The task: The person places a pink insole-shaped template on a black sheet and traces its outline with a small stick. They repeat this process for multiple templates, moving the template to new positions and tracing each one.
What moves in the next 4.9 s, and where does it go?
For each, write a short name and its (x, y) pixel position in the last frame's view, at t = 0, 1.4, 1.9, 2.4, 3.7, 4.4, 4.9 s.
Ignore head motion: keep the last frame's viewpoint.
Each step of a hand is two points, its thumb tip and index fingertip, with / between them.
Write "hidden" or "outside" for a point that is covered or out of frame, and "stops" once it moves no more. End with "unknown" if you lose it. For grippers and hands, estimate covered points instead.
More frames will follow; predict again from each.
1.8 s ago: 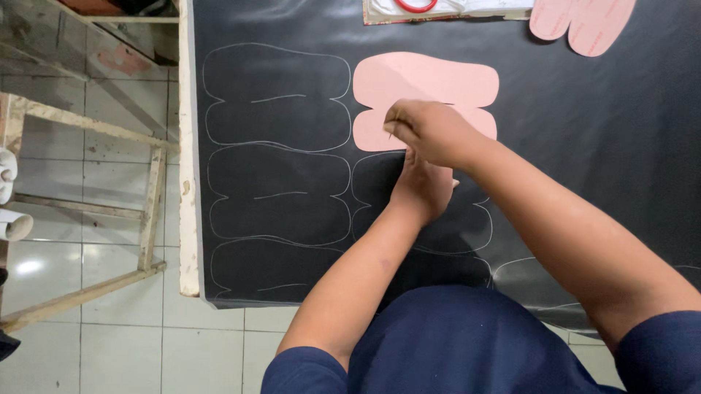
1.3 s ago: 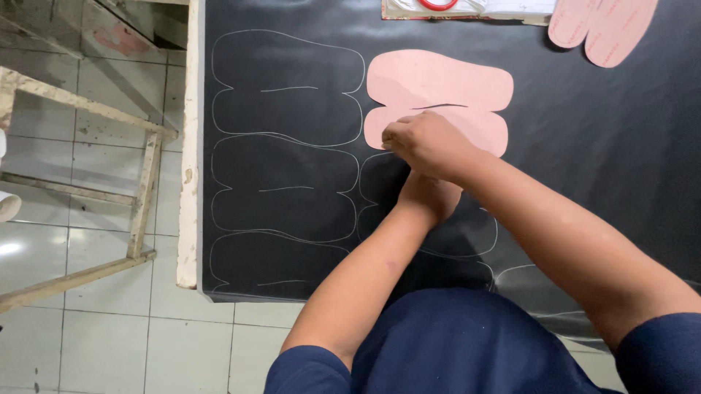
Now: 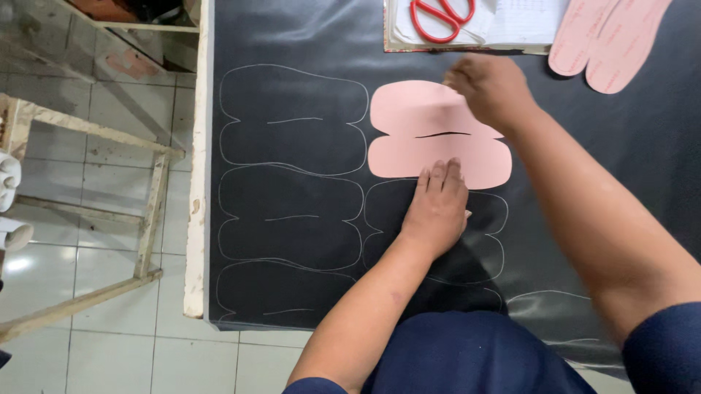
pink double-insole template: (440, 134) (439, 131) (439, 134) (435, 125) (514, 212) (566, 236) (562, 233)
thin tracing stick: hidden hidden (479, 145) (429, 136) hidden (644, 268) (640, 261)
left hand: (466, 215)/(459, 176) (437, 116)/(445, 154) (446, 176)/(449, 167) (442, 181)/(448, 168) (435, 166)/(429, 139) (492, 274)/(487, 244) (493, 270)/(490, 242)
right hand: (449, 77)/(454, 73) (430, 182)/(429, 176) (484, 142)/(477, 140) (436, 135)/(432, 131) (569, 252)/(585, 245) (619, 265)/(625, 256) (613, 262)/(620, 257)

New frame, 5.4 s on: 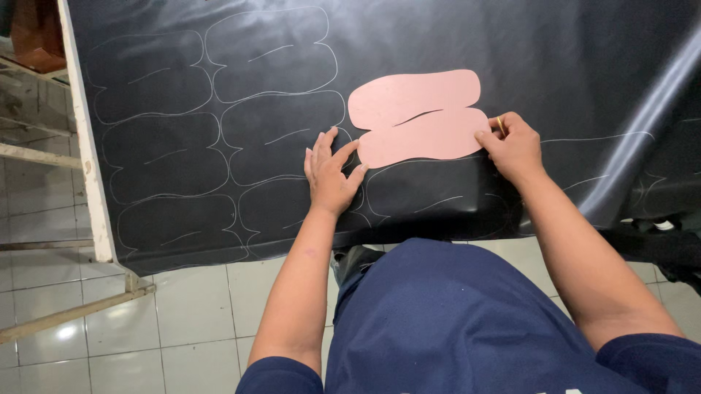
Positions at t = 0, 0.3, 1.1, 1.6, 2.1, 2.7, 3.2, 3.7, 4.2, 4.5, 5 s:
thin tracing stick: (501, 126) (500, 127) (412, 138) (357, 146) (353, 116) (438, 66) (482, 94) (497, 133) (402, 158) (415, 143) (437, 117)
left hand: (366, 168)/(357, 144) (366, 169)/(358, 145) (419, 166)/(406, 144) (418, 173)/(422, 155) (411, 172)/(415, 154) (409, 173)/(415, 151) (405, 175)/(414, 150) (400, 168)/(410, 155) (400, 121)/(408, 135) (399, 122)/(409, 135) (396, 166)/(405, 146)
right hand: (478, 132)/(488, 129) (479, 132)/(488, 128) (388, 120)/(389, 119) (354, 147)/(359, 146) (354, 117)/(359, 115) (436, 63)/(440, 61) (475, 93)/(476, 90) (493, 136)/(494, 133) (403, 164)/(401, 159) (379, 174)/(371, 166) (431, 116)/(427, 117)

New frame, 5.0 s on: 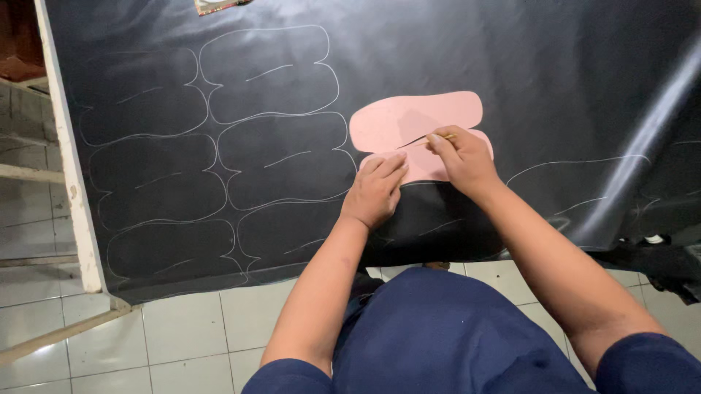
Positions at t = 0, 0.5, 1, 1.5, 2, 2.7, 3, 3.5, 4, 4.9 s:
pink double-insole template: (419, 139) (418, 136) (420, 139) (420, 141) (446, 21) (403, 58) stops
thin tracing stick: (440, 139) (413, 144) (492, 124) (503, 91) (515, 58) (482, 73) (482, 73) (482, 72) (477, 69) (349, 103)
left hand: (398, 186)/(407, 167) (400, 183)/(406, 167) (400, 185)/(405, 168) (398, 188)/(401, 165) (393, 177)/(377, 150) (355, 115)/(342, 100) (355, 115)/(342, 101) (353, 114)/(342, 102) (375, 105)/(376, 83) (444, 108)/(437, 84)
right hand: (435, 138)/(430, 138) (417, 143)/(416, 141) (494, 125)/(484, 127) (474, 165)/(476, 161) (493, 62)/(500, 61) (462, 78)/(472, 69) (462, 77)/(472, 69) (461, 76)/(470, 67) (459, 79)/(475, 66) (351, 104)/(353, 103)

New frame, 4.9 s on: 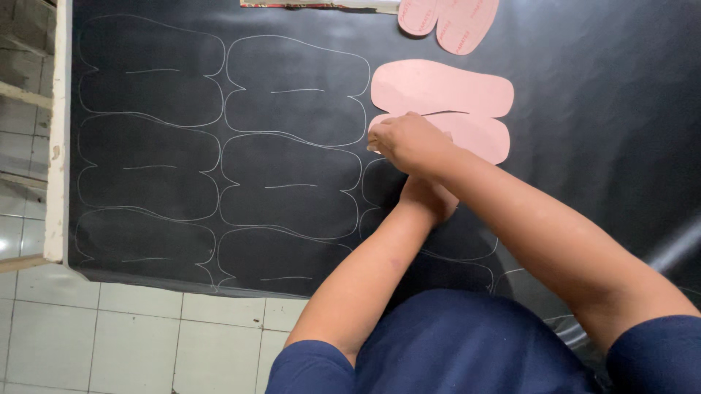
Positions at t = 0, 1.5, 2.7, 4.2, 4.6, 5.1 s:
pink double-insole template: (441, 111) (442, 113) (445, 109) (443, 113) (455, 139) (542, 202)
thin tracing stick: (371, 146) (517, 80) (413, 154) hidden hidden (686, 276)
left hand: (464, 177)/(465, 150) (453, 185)/(447, 156) (440, 96)/(445, 133) (433, 160)/(442, 143) (429, 157)/(431, 127) (425, 151)/(424, 125)
right hand: (373, 148)/(375, 146) (516, 79)/(518, 77) (416, 161)/(414, 154) (514, 131)/(513, 129) (482, 187)/(486, 192) (668, 266)/(688, 266)

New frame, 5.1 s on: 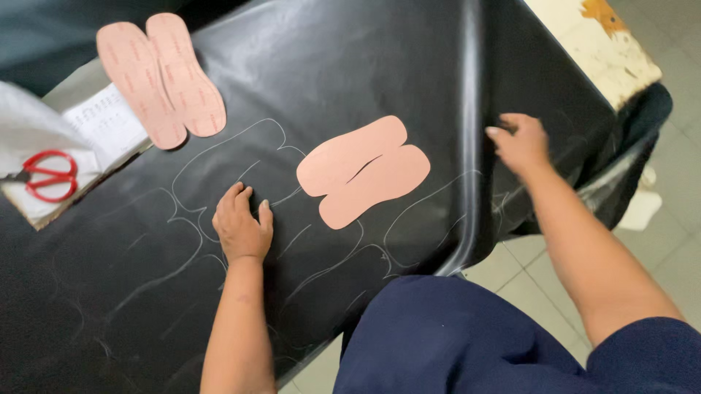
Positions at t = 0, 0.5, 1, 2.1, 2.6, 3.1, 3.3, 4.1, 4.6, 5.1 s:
pink double-insole template: (364, 170) (364, 170) (364, 170) (397, 165) stops
thin tracing stick: (506, 126) hidden hidden (461, 136) (458, 137) (459, 139) (459, 139) (395, 163) (358, 221) (345, 191)
large black sheet: (296, 208) (307, 204) (310, 208) (317, 201) stops
left hand: (265, 204)/(248, 188) (371, 230)/(337, 219) (372, 230)/(332, 218) (372, 230)/(349, 219) (372, 230)/(357, 221) (373, 231)/(357, 223) (373, 230)/(356, 222) (419, 209)/(402, 193) (433, 214)/(413, 206) (432, 216)/(410, 200)
right hand: (490, 130)/(503, 118) (555, 103)/(587, 76) (574, 78)/(599, 60) (446, 154)/(444, 141) (443, 151)/(440, 143) (444, 154)/(440, 144) (444, 154)/(443, 145) (397, 166)/(393, 165) (357, 221)/(356, 218) (349, 196)/(350, 193)

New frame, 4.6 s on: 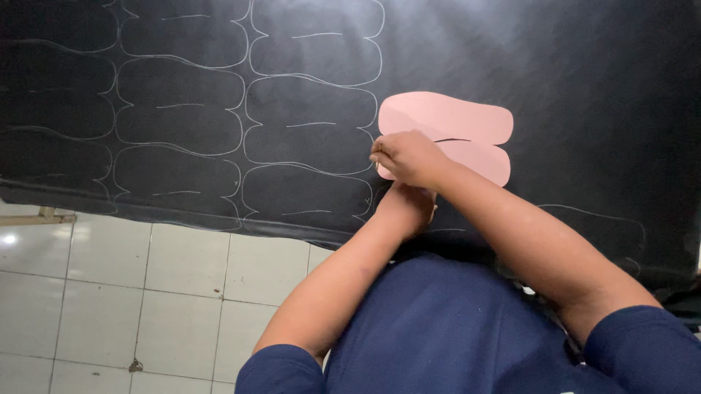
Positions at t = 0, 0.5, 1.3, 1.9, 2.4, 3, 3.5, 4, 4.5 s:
thin tracing stick: (373, 158) (386, 124) (504, 104) (512, 148) (467, 185) (453, 163) (442, 147) (482, 144) hidden
left hand: (437, 210)/(428, 190) (434, 209)/(430, 181) (430, 210)/(427, 177) (429, 209)/(429, 177) (436, 157)/(426, 166) (432, 159)/(427, 171) (409, 187)/(425, 166) stops
right hand: (373, 157)/(374, 154) (385, 131)/(389, 130) (505, 105)/(504, 103) (507, 150)/(504, 148) (464, 190)/(464, 185) (415, 182)/(413, 177) (445, 148)/(439, 146) (476, 142)/(476, 143) (500, 176)/(502, 180)

